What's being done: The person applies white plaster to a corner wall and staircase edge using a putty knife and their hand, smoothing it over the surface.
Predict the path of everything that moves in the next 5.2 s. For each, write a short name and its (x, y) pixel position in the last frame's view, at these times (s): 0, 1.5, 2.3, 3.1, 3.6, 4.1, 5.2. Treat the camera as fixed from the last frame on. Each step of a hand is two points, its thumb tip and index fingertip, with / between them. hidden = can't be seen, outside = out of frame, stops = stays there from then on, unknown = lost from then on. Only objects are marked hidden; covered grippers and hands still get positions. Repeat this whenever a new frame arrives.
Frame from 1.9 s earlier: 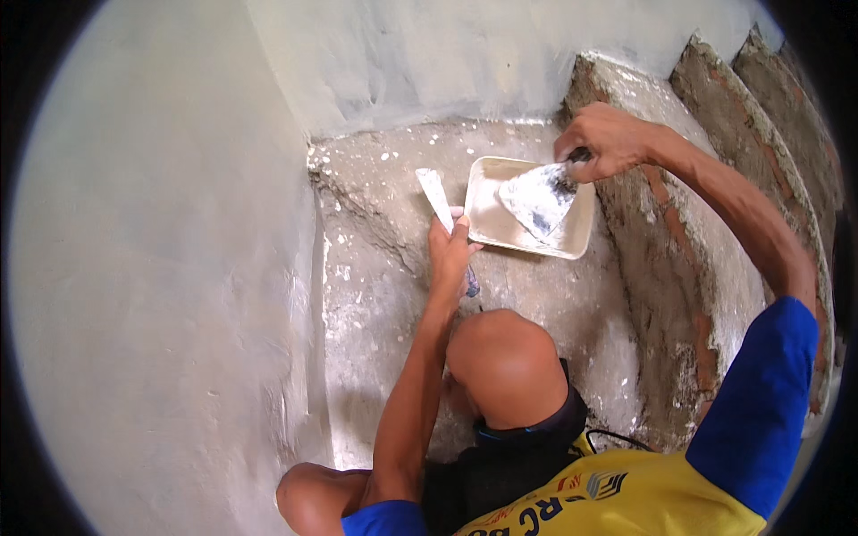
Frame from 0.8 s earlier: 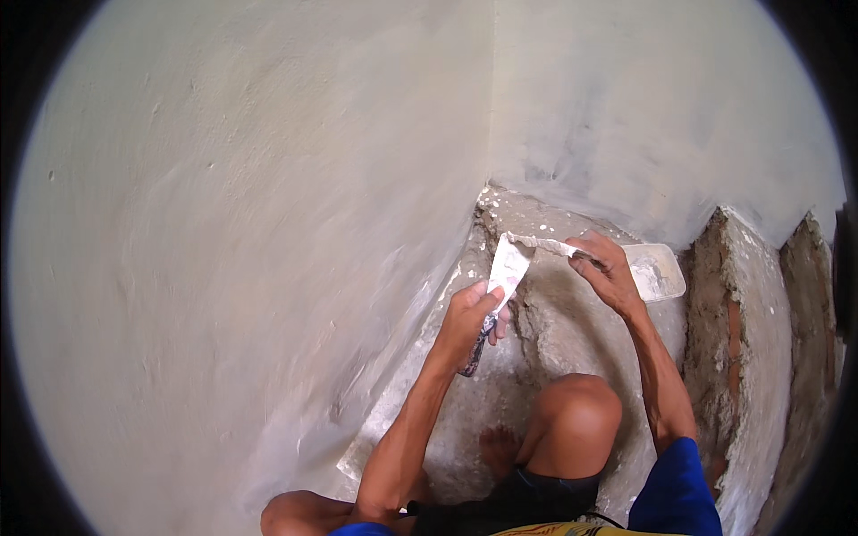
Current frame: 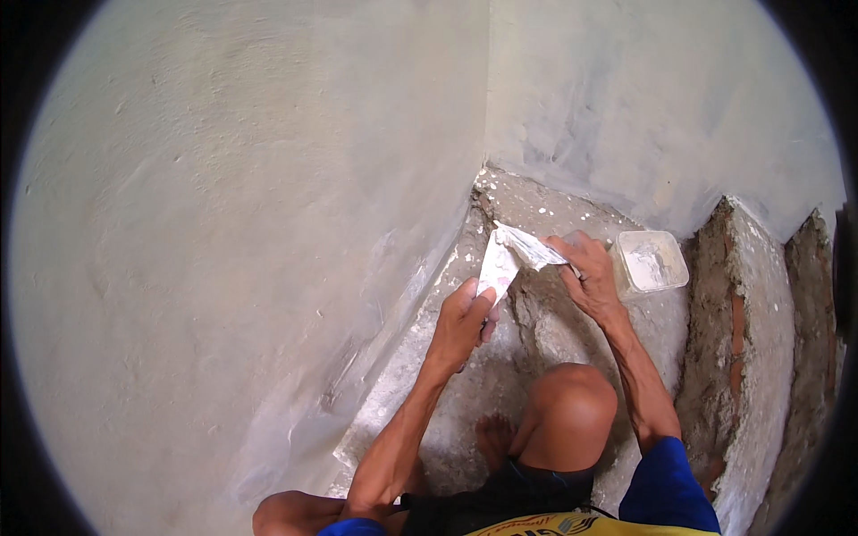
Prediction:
wide putty knife with black handle: (540, 252) (548, 255) (538, 302) (488, 264) (478, 239) (444, 267) (415, 304)
narrow putty knife with purple handle: (495, 275) (478, 261) (489, 292) (415, 412) (324, 393) (264, 416) (265, 467)
left hand: (493, 288)/(494, 307) (474, 288)/(478, 298) (456, 320)/(481, 283) (396, 430)/(402, 418) (361, 434)/(384, 425) (298, 450)/(303, 431) (305, 482)/(307, 468)
right hand: (566, 266)/(549, 239) (557, 277)/(557, 271) (550, 313)/(549, 325) (498, 262)/(488, 270) (492, 241)/(492, 257) (435, 275)/(434, 273) (426, 320)/(423, 302)

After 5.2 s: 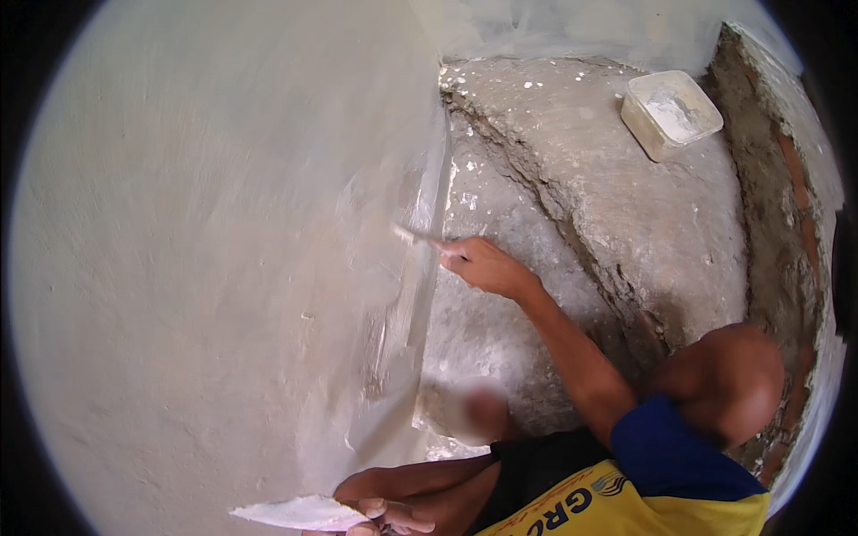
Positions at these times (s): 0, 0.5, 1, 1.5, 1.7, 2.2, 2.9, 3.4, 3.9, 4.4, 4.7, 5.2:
wide putty knife with black handle: (429, 241) (418, 235) (461, 167) (441, 166) (436, 170) (465, 197) (466, 204) (431, 191) (452, 179) (456, 232) (455, 177) (456, 211)
narrow putty knife with purple handle: (311, 515) (303, 511) (299, 499) (289, 508) (289, 508) (310, 499) (306, 493) (309, 511) (301, 499) (327, 496) (314, 495) (331, 485)
left hand: (355, 519)/(358, 495) (350, 521)/(354, 499) (346, 513)/(351, 490) (337, 509)/(345, 490) (336, 510)/(346, 493) (347, 509)/(362, 492) (365, 499)/(374, 475) (512, 418)/(504, 397) (364, 506)/(373, 480) (366, 512)/(371, 483) (354, 517)/(365, 490) (365, 510)/(374, 485)
right hand: (448, 255)/(439, 235) (413, 240)/(426, 210) (470, 185)/(462, 168) (473, 191)/(456, 166) (469, 193)/(448, 169) (483, 217)/(469, 205) (468, 207)/(462, 209) (439, 197)/(435, 205) (464, 204)/(454, 178) (463, 235)/(456, 232) (462, 164)/(460, 177) (460, 214)/(455, 226)

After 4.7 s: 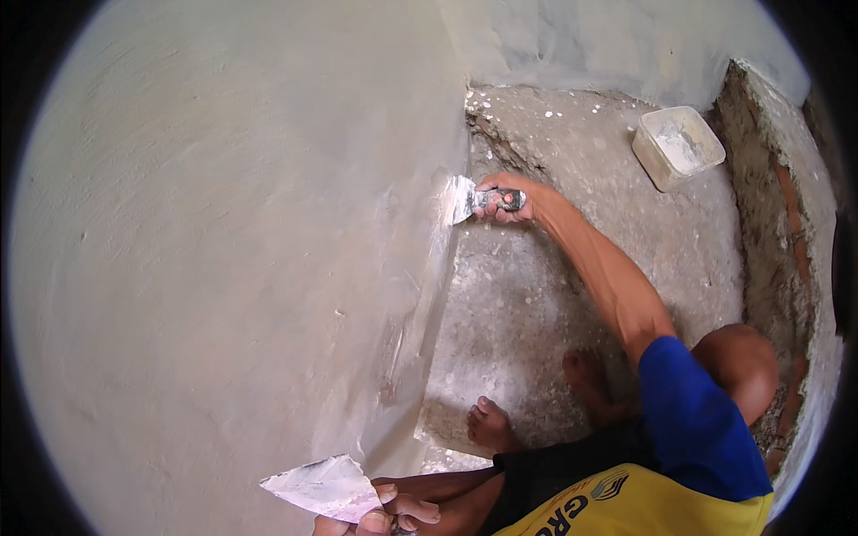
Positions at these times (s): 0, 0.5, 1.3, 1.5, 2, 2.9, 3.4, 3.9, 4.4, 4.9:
wide putty knife with black handle: (471, 200) (472, 231) (473, 193) (459, 210) (473, 297) (434, 361) (425, 379) (379, 412) (345, 419) (446, 364)
narrow putty knife with purple handle: (335, 492) (352, 482) (343, 493) (338, 497) (275, 521) (280, 511) outside outside outside outside
left hand: (377, 512)/(384, 487) (388, 506)/(394, 482) (379, 517)/(389, 494) (379, 515)/(385, 492) (312, 525)/(315, 498) (318, 511)/(312, 483) outside/(364, 531) outside outside outside
right hand: (477, 187)/(475, 200) (475, 234)/(469, 245) (480, 196)/(481, 214) (470, 220)/(462, 226) (469, 317)/(464, 298) (447, 373)/(435, 379) (428, 386)/(416, 391) (373, 390)/(391, 389) (335, 419)/(342, 412) (447, 372)/(434, 379)

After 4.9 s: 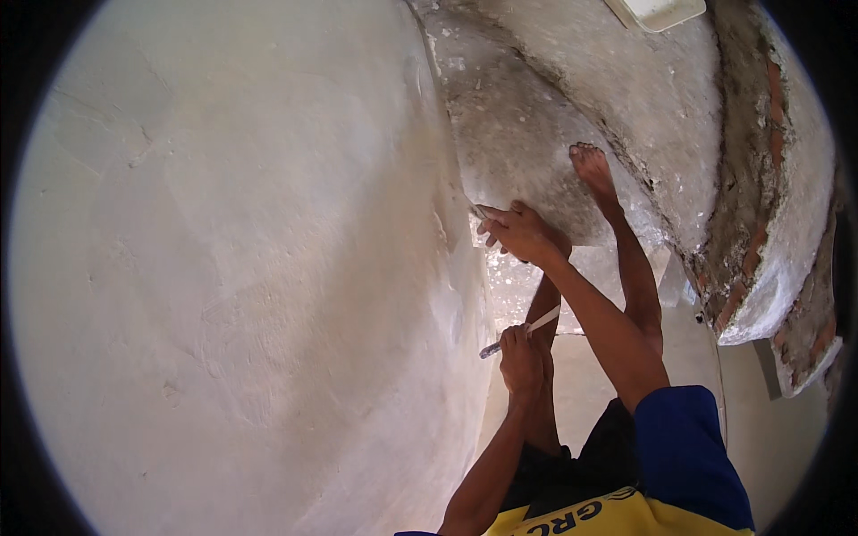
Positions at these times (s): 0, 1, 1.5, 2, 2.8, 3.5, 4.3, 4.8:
wide putty knife with black handle: (481, 214) (462, 232) (474, 263) (472, 211) (469, 275) (469, 277) (497, 252) (561, 228)
narrow putty knife with purple handle: (530, 328) (531, 338) (520, 343) (537, 330) (526, 346) (521, 346) (538, 333) (542, 329)
right hand: (484, 222)/(477, 226) (479, 257)/(468, 226) (492, 287)/(479, 263) (485, 220)/(482, 219) (490, 299)/(478, 278) (493, 293)/(479, 278) (521, 269)/(515, 263) (569, 243)/(567, 250)

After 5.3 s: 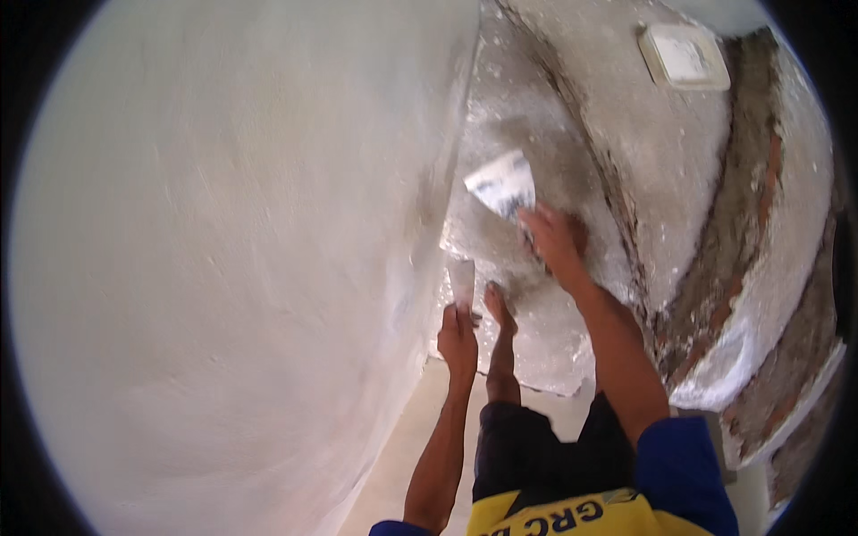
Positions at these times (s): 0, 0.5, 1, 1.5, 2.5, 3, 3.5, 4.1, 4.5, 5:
wide putty knife with black handle: (508, 192) (489, 241) (498, 266) (500, 230) (515, 259) (512, 247) (505, 248) (510, 224) (468, 180) (427, 213)
narrow putty knife with purple handle: (463, 291) (450, 316) (452, 306) (471, 256) (483, 263) (490, 269) (464, 270) (462, 249) (456, 306) (458, 327)
left hand: (463, 303)/(467, 305) (447, 327)/(456, 332) (449, 322)/(461, 320) (470, 270)/(481, 266) (479, 272)/(488, 265) (485, 278)/(492, 272) (468, 275)/(463, 267) (457, 256)/(460, 248) (454, 321)/(454, 311) (459, 339)/(459, 332)
right hand: (524, 211)/(521, 224) (497, 265)/(495, 270) (509, 278)/(506, 265) (520, 234)/(507, 228) (521, 263)/(516, 259) (517, 252)/(513, 244) (520, 253)/(525, 253) (522, 235)/(513, 227) (471, 190)/(460, 176) (426, 232)/(428, 204)

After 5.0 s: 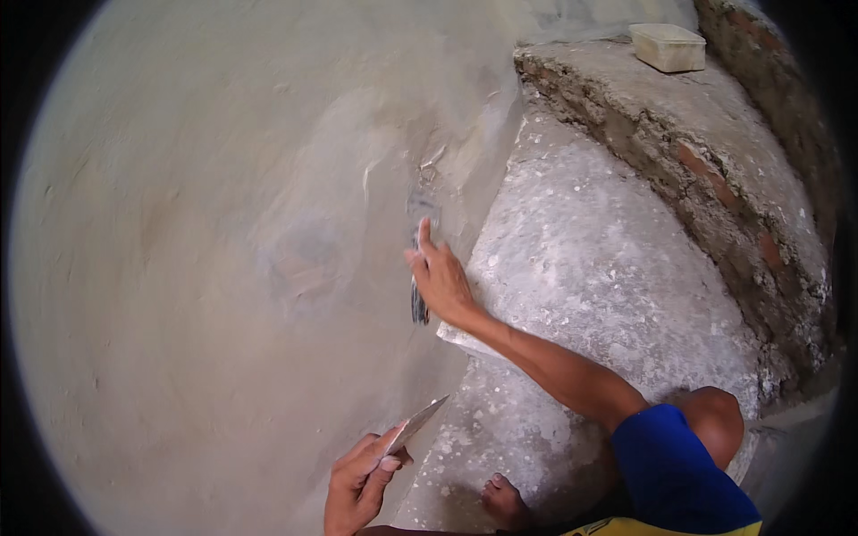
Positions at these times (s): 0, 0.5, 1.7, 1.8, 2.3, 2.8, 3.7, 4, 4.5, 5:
wide putty knife with black handle: (424, 228) (459, 182) (415, 245) (425, 256) (441, 247) (423, 184) (469, 158) (491, 194) (429, 198) (436, 170)
narrow putty knife with purple handle: (409, 429) (448, 442) (441, 439) (443, 439) (437, 445) (443, 445) (435, 444) (432, 440) (429, 440) (428, 448)
left hand: (399, 454)/(407, 449) (426, 462)/(439, 429) (420, 460)/(430, 427) (420, 461)/(429, 427) (414, 463)/(424, 431) (428, 462)/(438, 431) (414, 463)/(423, 431) (412, 463)/(421, 431) (412, 463)/(420, 434) (404, 467)/(406, 468)
right hand: (414, 256)/(429, 222) (456, 166)/(463, 183) (400, 270)/(420, 242) (423, 272)/(438, 236) (439, 272)/(441, 241) (440, 227)/(430, 186) (490, 191)/(491, 158) (508, 195)/(516, 179) (443, 184)/(459, 174) (447, 162)/(462, 141)

